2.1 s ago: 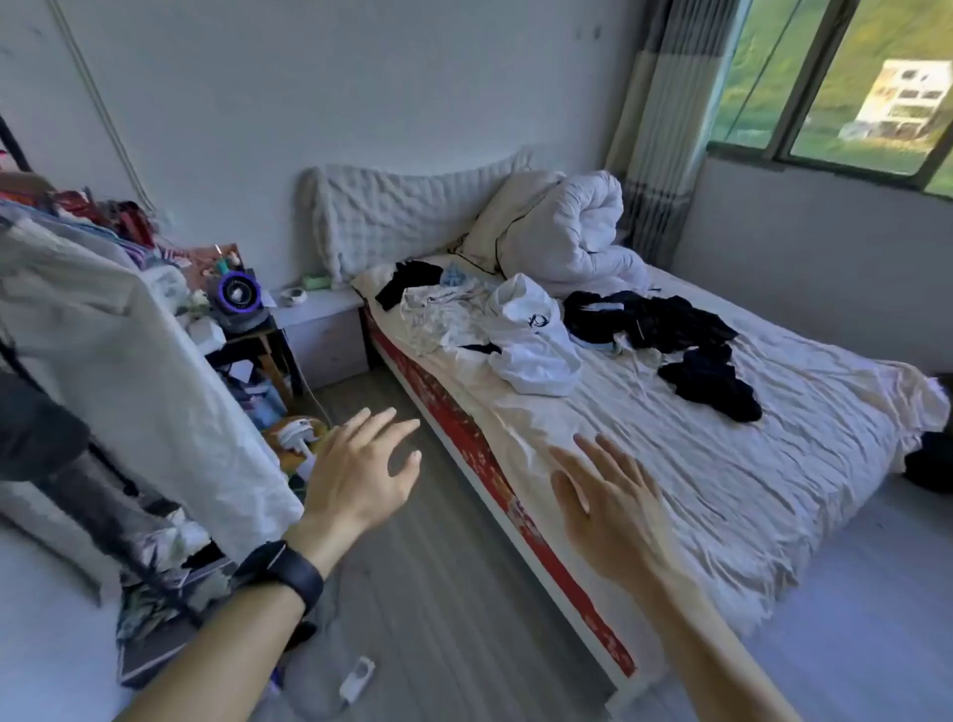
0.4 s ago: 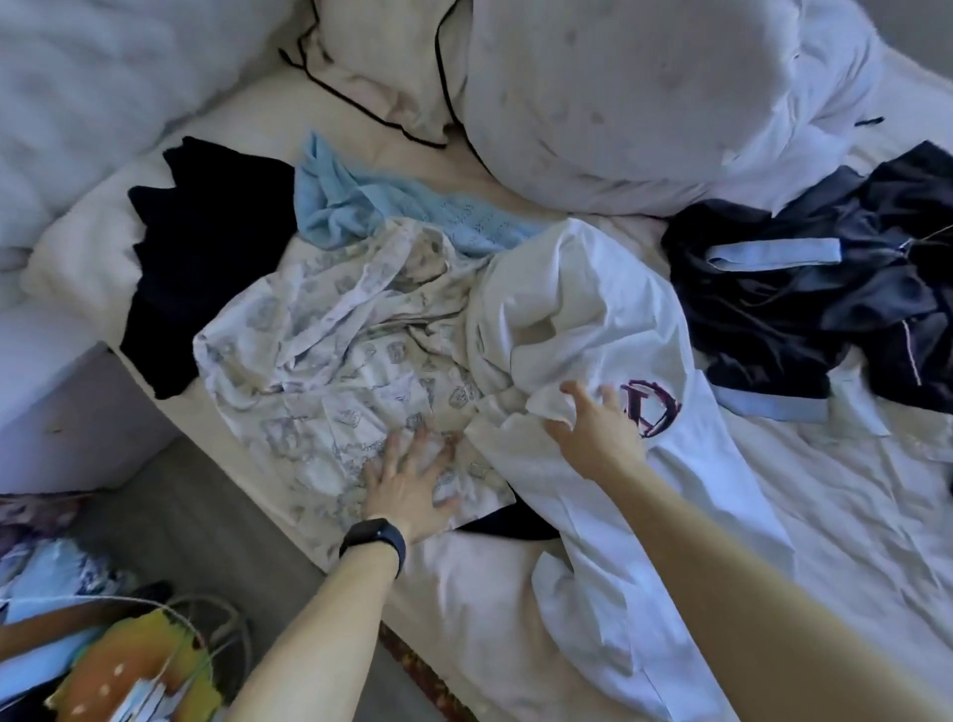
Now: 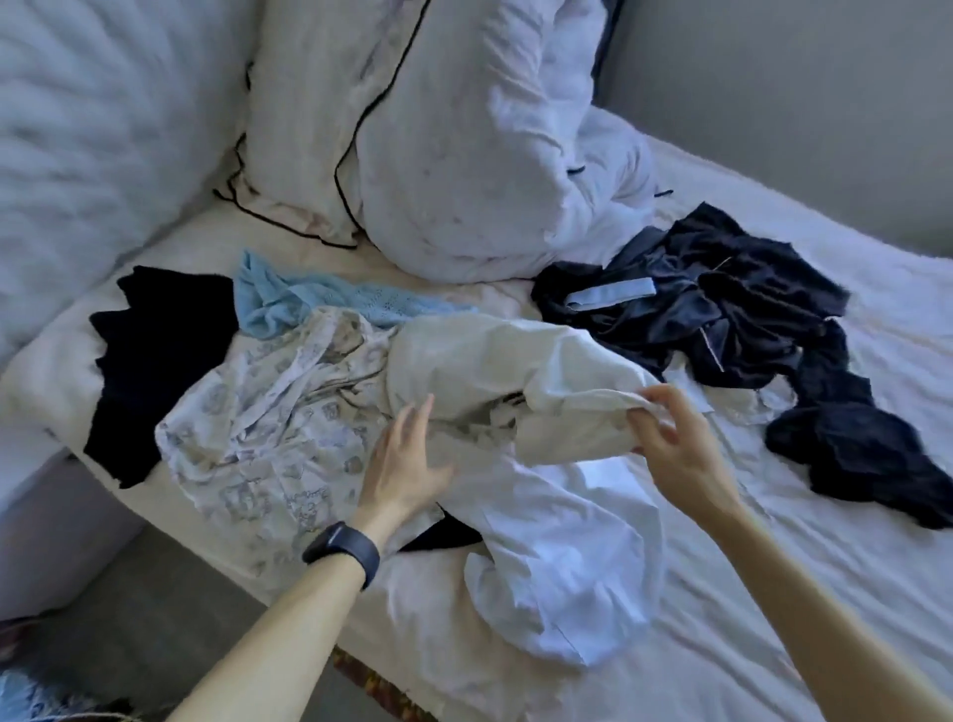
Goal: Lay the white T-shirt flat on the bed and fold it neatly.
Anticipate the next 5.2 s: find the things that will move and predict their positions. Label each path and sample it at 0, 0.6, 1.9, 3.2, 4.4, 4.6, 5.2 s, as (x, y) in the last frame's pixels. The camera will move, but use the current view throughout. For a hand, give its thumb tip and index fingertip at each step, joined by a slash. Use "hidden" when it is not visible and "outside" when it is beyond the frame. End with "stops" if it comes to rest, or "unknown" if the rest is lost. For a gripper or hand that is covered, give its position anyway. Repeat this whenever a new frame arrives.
white T-shirt with ACHOCK lettering: (521, 387) outside outside outside hidden hidden outside
left hand: (462, 454)/(426, 393) outside unknown
right hand: (632, 406)/(628, 405) outside unknown

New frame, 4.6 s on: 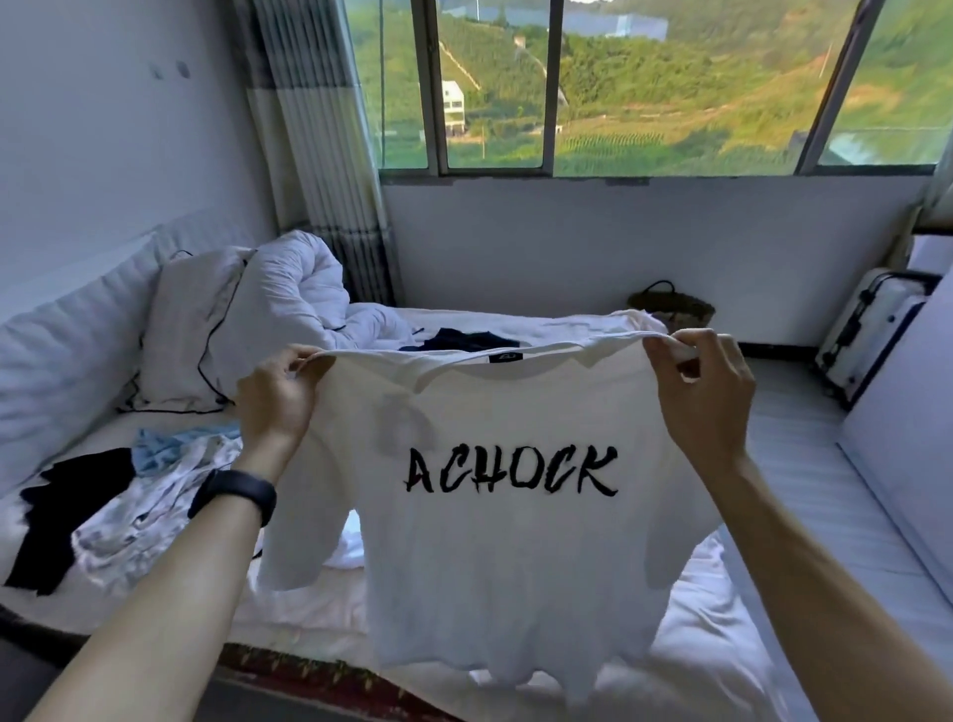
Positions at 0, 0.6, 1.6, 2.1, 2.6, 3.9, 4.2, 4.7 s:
white T-shirt with ACHOCK lettering: (509, 509) (493, 481) (504, 525) (492, 529) (523, 510) (577, 493) (579, 500) (581, 485)
left hand: (328, 349)/(323, 351) (408, 400)/(408, 404) (467, 447)/(464, 442) (562, 517)/(556, 495) (568, 508)/(560, 493) (657, 462)/(654, 464) (661, 466)/(654, 466) (603, 438)/(612, 435)
right hand: (654, 343)/(671, 348) (569, 397)/(575, 405) (548, 450)/(556, 449) (579, 538)/(606, 518) (626, 471)/(631, 474) (653, 502)/(652, 517) (659, 504)/(658, 517) (628, 498)/(633, 487)

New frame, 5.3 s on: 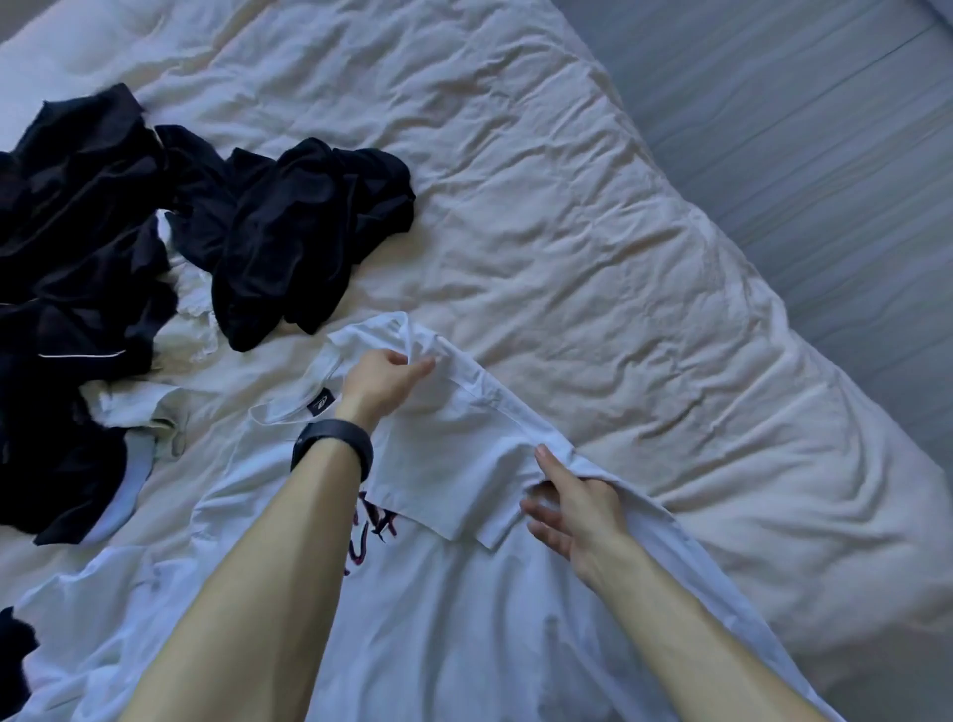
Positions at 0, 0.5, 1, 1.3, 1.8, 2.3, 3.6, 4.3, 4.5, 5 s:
white T-shirt with ACHOCK lettering: (432, 595) (458, 550) (462, 555) (454, 549) (456, 551) (458, 550) (440, 560) (457, 597) (466, 601) (480, 694)
left hand: (439, 354)/(414, 383) (480, 294)/(467, 316) (474, 310)/(454, 334) (452, 325)/(449, 337) (462, 310)/(444, 328) (419, 293)/(413, 325) (469, 614)/(428, 569) outside outside outside
right hand: (534, 449)/(531, 464) (569, 419)/(575, 442) (536, 442)/(552, 472) (522, 487)/(530, 502) (568, 424)/(562, 452) (544, 443)/(561, 462) (576, 533)/(581, 466) outside/(781, 715) outside outside

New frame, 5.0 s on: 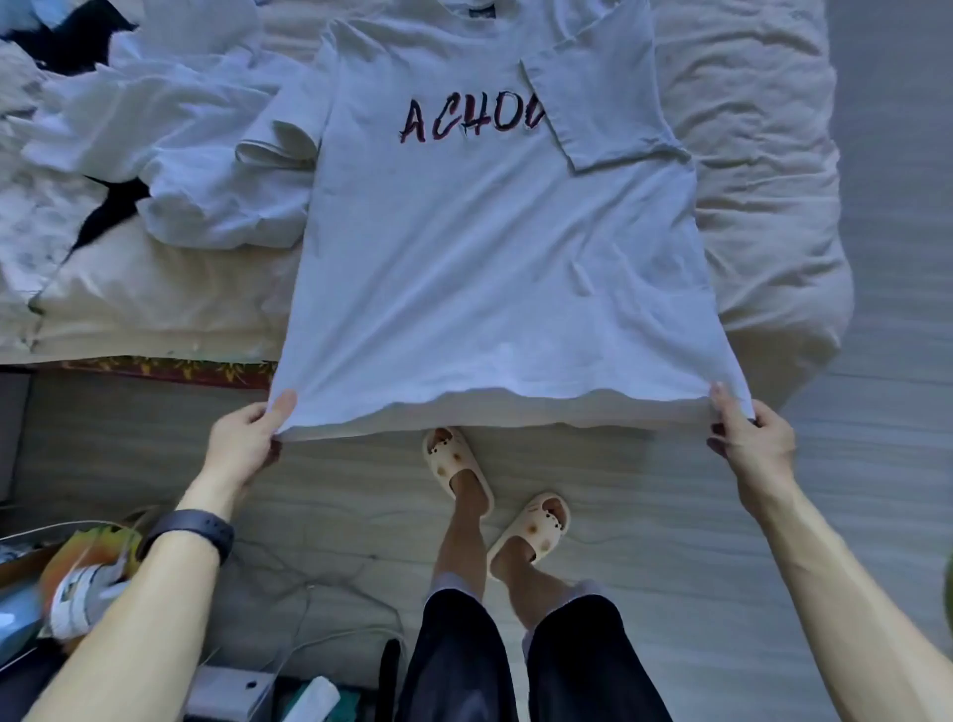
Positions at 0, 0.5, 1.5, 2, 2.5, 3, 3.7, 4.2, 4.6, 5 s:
white T-shirt with ACHOCK lettering: (499, 216) (500, 222) (502, 214) (506, 213) (508, 229) (508, 229) (439, 173) (424, 167) (523, 216) (493, 194)
left hand: (292, 388)/(289, 420) (306, 423)/(303, 426) (337, 426)/(334, 421) (341, 417)/(321, 414) (459, 277)/(442, 229) (315, 189)/(278, 133) (176, 80)/(196, 108) (192, 76)/(192, 89) (401, 190)/(398, 169) (330, 146)/(323, 147)
right hand: (718, 383)/(716, 407) (710, 408)/(704, 413) (691, 410)/(697, 407) (676, 408)/(673, 424) (510, 278)/(525, 229) (432, 216)/(436, 191) (195, 32)/(195, 26) (214, 1)/outside (455, 66)/(443, 67) (348, 30)/(359, 35)

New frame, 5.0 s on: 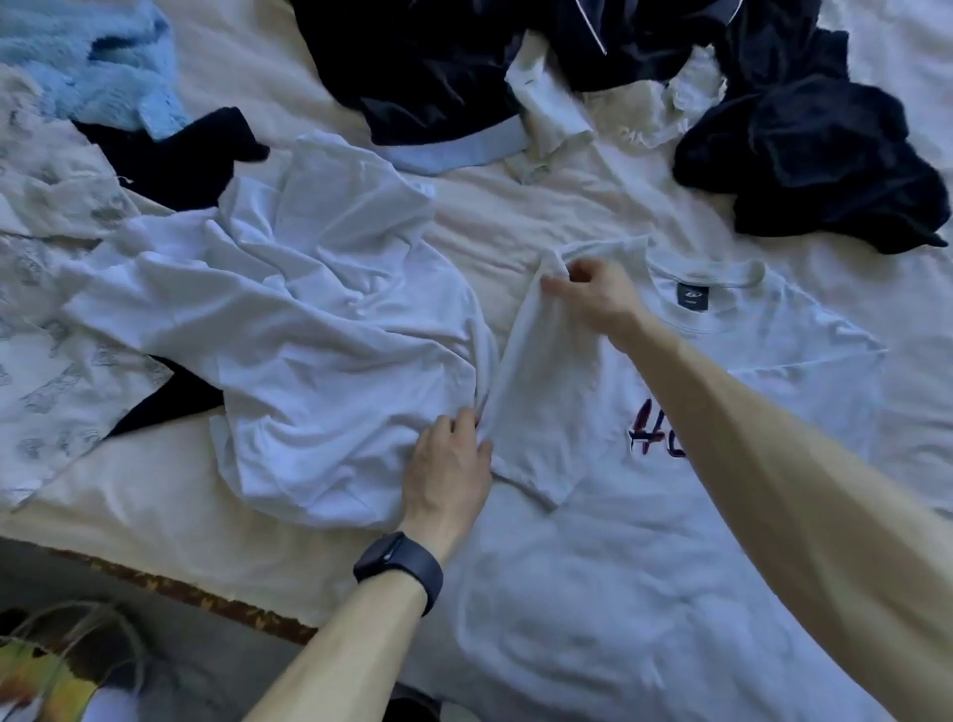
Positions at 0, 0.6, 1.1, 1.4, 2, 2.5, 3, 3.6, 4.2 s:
white T-shirt with ACHOCK lettering: (655, 529) (642, 514) (651, 518) (651, 518) (662, 531) (659, 575) outside outside outside
left hand: (487, 432)/(472, 416) (480, 401)/(452, 383) (552, 366)/(555, 308) (588, 490)/(594, 433) (442, 651)/(384, 613) outside outside outside outside
right hand: (543, 278)/(557, 291) (549, 287)/(558, 280) (549, 457)/(581, 404) (725, 481)/(762, 445) outside outside outside outside outside

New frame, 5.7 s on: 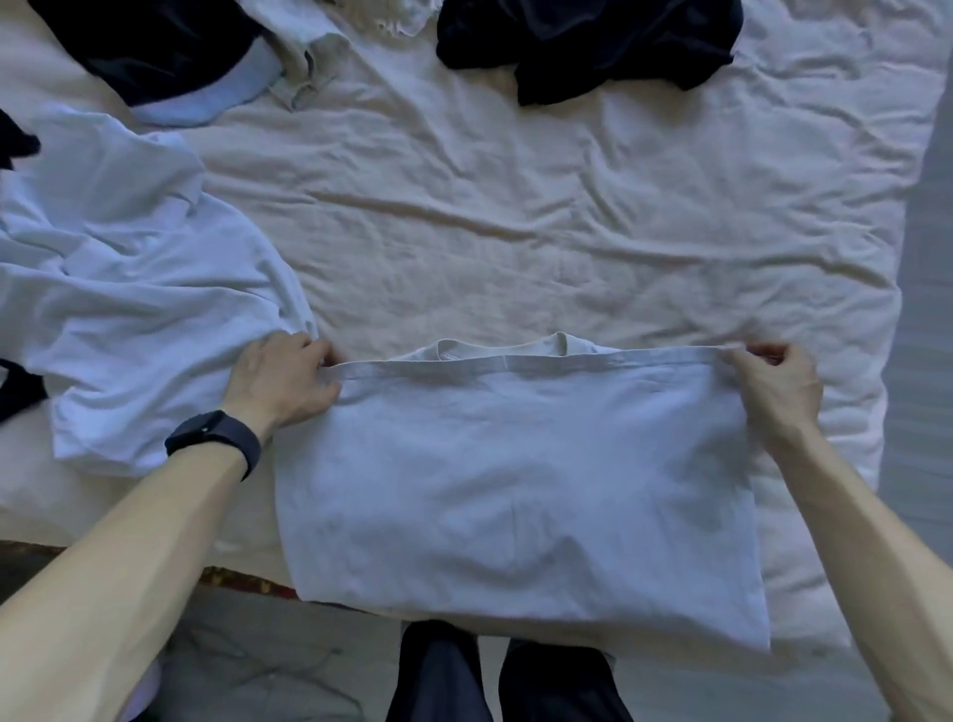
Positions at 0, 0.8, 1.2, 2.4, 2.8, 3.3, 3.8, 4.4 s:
left hand: (335, 378)/(320, 370) (295, 361)/(282, 350) (443, 467)/(439, 416) (333, 598)/(336, 588) (314, 647)/(307, 639) (527, 580)/(504, 520) (621, 575)/(581, 540) (733, 634)/(725, 639)
right hand: (725, 350)/(738, 349) (718, 326)/(735, 319) (555, 442)/(567, 392) (725, 606)/(739, 611) (765, 635)/(777, 648) (620, 548)/(640, 503) (763, 404)/(796, 375) (735, 426)/(729, 418)

